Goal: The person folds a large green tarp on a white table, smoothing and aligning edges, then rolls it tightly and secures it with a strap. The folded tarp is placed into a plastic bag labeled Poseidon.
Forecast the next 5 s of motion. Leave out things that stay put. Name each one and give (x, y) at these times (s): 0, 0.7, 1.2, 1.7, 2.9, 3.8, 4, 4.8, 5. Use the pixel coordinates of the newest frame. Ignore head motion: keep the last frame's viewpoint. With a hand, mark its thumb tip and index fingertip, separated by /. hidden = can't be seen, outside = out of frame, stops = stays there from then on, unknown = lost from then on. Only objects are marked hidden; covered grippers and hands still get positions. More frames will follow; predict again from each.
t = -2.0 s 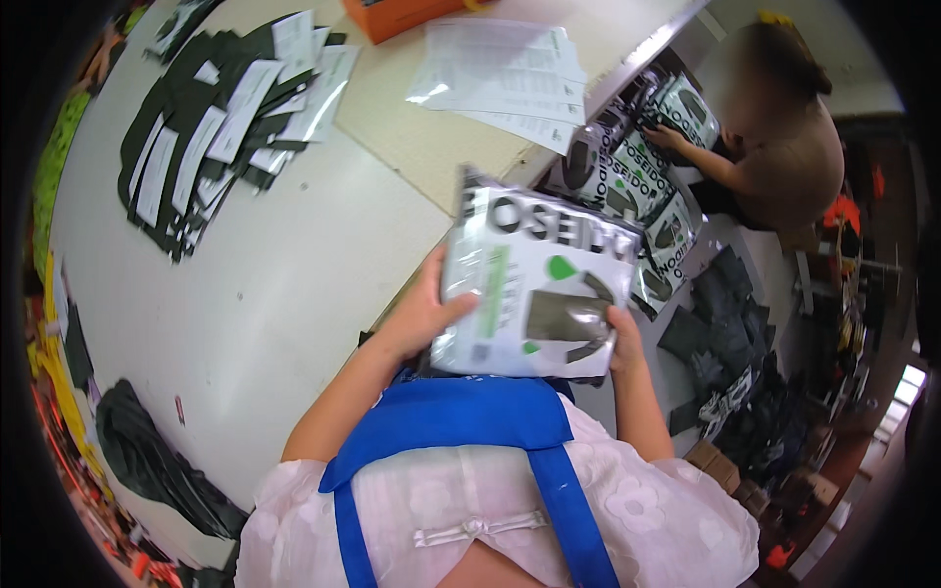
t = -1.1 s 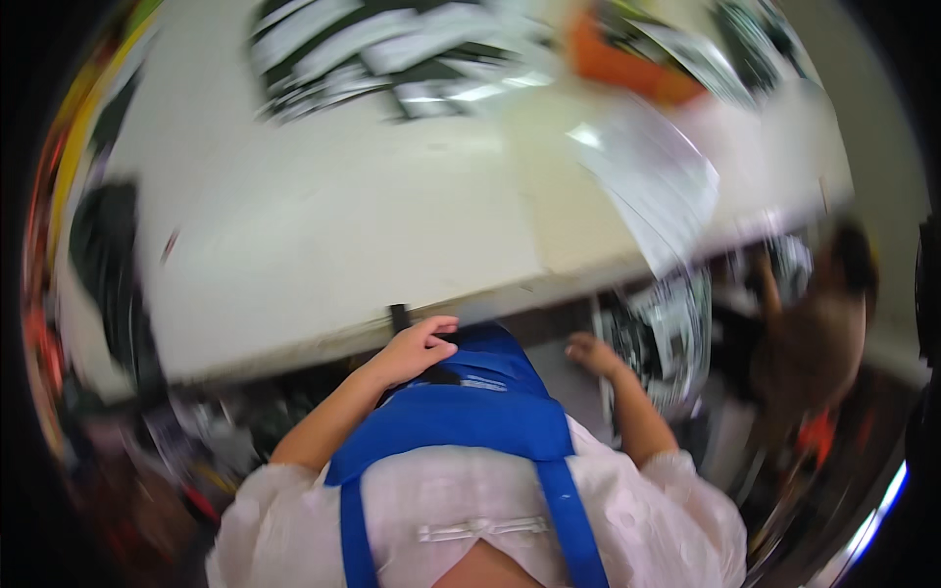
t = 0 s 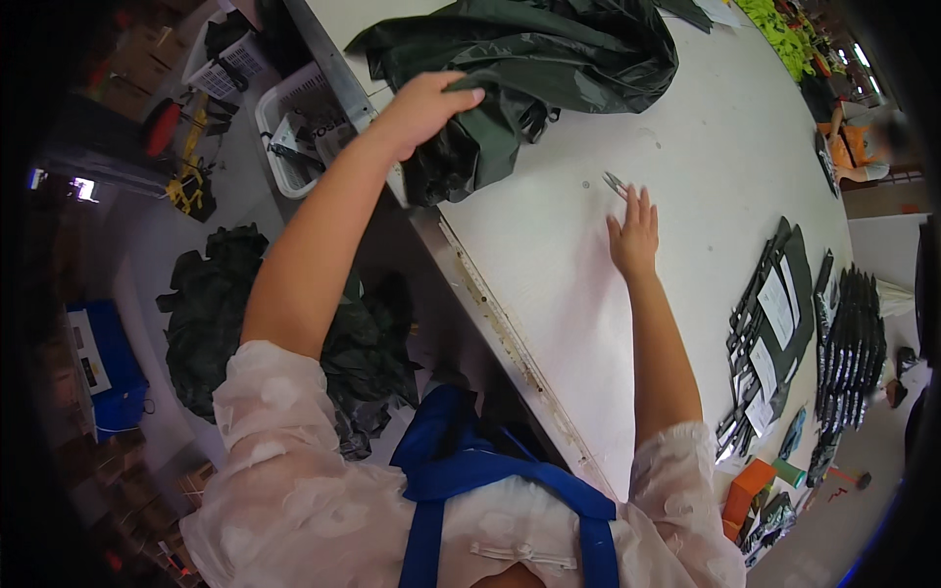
dark green hooded rain jacket: (522, 73) (603, 133) (577, 134) (595, 191) (578, 191) (601, 197) (601, 201) (586, 200) (592, 202)
green fabric strap with white tag: hidden (655, 203) (709, 273) (672, 340) (655, 338) (625, 344) (626, 337) (658, 307) (659, 302)
left hand: (482, 92)/(484, 89) (696, 183)/(687, 186) (486, 22)/(484, 30) (652, 342)/(665, 322) (734, 249)/(774, 207) (616, 322)/(625, 318) (617, 328)/(621, 318) (623, 307)/(613, 308) (631, 316)/(611, 316)
right hand: (613, 228)/(631, 196) (657, 211)/(653, 205) (715, 272)/(707, 270) (669, 366)/(675, 355) (665, 337)/(663, 329) (629, 335)/(635, 307) (638, 333)/(644, 323) (681, 310)/(692, 303) (691, 304)/(696, 297)

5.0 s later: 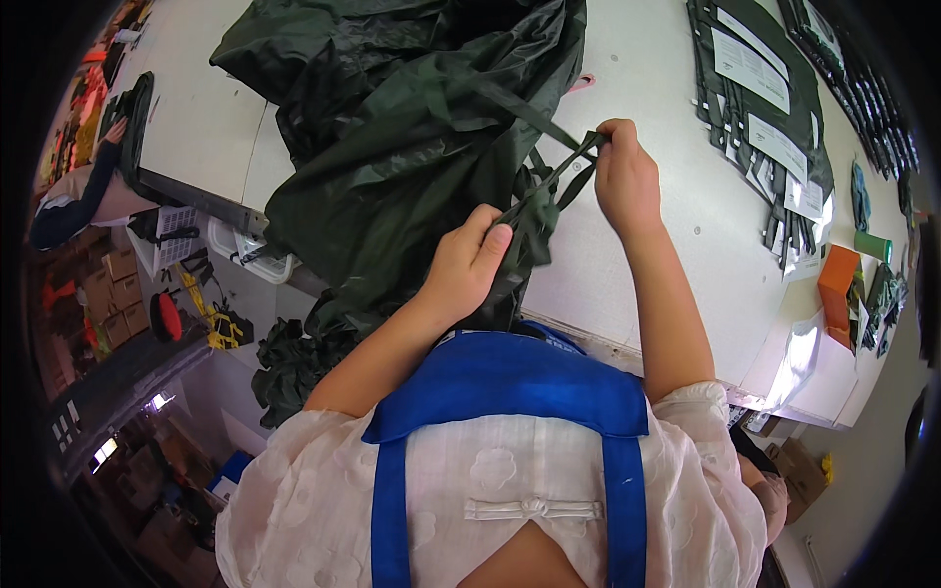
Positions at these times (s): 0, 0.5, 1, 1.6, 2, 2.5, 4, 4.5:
dark green hooded rain jacket: (416, 140) (393, 153) (411, 130) (423, 313) stops
green fabric strap with white tag: (551, 176) (663, 201) (675, 219) (638, 271) (749, 313) (712, 359) (592, 432) (606, 406)
left hand: (507, 226)/(502, 232) (430, 258)/(421, 265) (501, 276)/(490, 256) (642, 340)/(661, 277) (653, 274)/(658, 270) (751, 368)/(750, 349) (589, 429)/(603, 405) (587, 403)/(595, 395)
right hand: (606, 144)/(606, 132) (822, 202)/(817, 192) (700, 208)/(724, 196) (705, 297)/(718, 271) (855, 358)/(855, 357) (689, 400)/(676, 329) (595, 398)/(593, 387) (596, 394)/(596, 388)

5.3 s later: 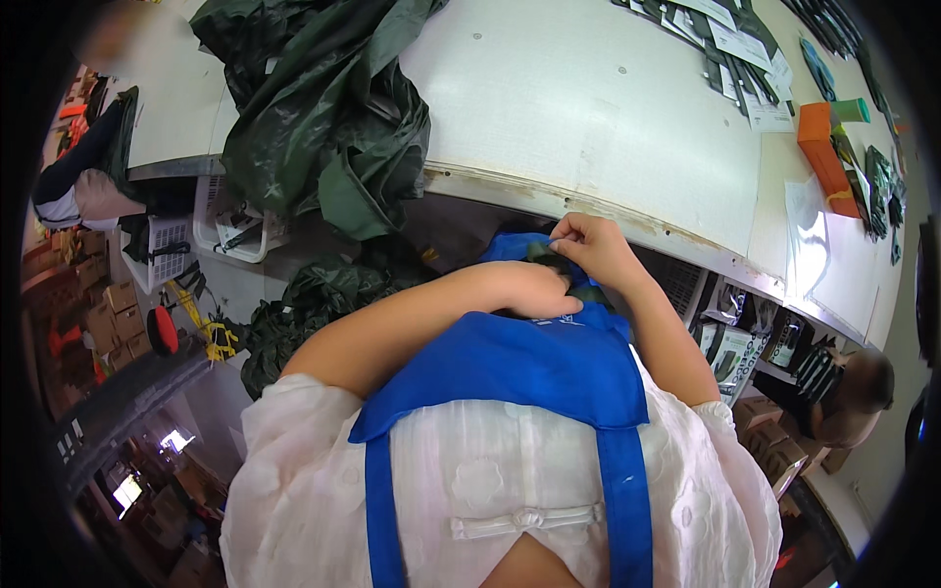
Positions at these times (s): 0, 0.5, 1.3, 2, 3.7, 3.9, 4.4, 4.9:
dark green hooded rain jacket: (326, 106) (326, 106) (265, 37) (299, 38) outside (467, 38) (481, 31) outside
pink thread snips: outside outside (486, 10) (385, 1) (801, 39) (783, 37) (739, 36) (699, 39)
left hand: (577, 302)/(571, 291) (487, 166)/(480, 125) (278, 91)/(265, 84) (295, 118)/(333, 95) outside (303, 139)/(295, 106) (358, 39)/(366, 47) unknown
right hand: (557, 246)/(557, 242) (591, 240)/(587, 236) (505, 19)/(500, 8) (399, 20)/outside (780, 32)/(777, 40) (745, 162)/(740, 160) (636, 58)/(642, 36) (693, 29)/(686, 28)

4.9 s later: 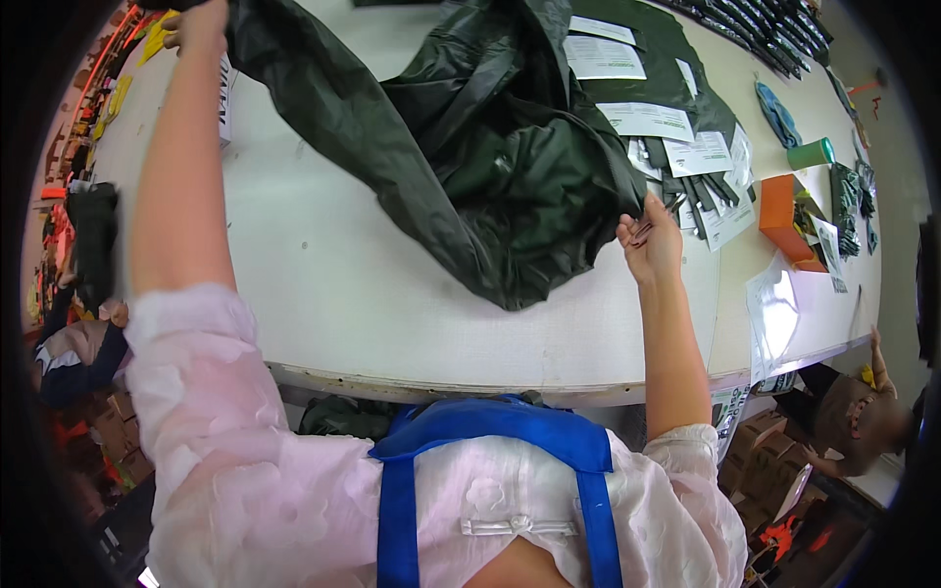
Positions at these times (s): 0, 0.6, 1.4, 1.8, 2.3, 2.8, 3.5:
dark green hooded rain jacket: (485, 162) (440, 114) (402, 153) (446, 220) (447, 201) (411, 239) (415, 234)
pink thread snips: (654, 223) (630, 250) (580, 302) (596, 325) (557, 328) (494, 332) (641, 310)
left hand: outside/(169, 15) (363, 186)/(367, 161) (296, 248)/(301, 242) (366, 352)/(394, 339) (406, 306)/(434, 293) (415, 292)/(446, 270) (375, 304)/(403, 276)
right hand: (649, 197)/(642, 191) (605, 99)/(605, 95) (571, 262)/(559, 259) (602, 306)/(593, 299) (455, 195)/(439, 178) (489, 303)/(464, 276) (518, 333)/(547, 296)

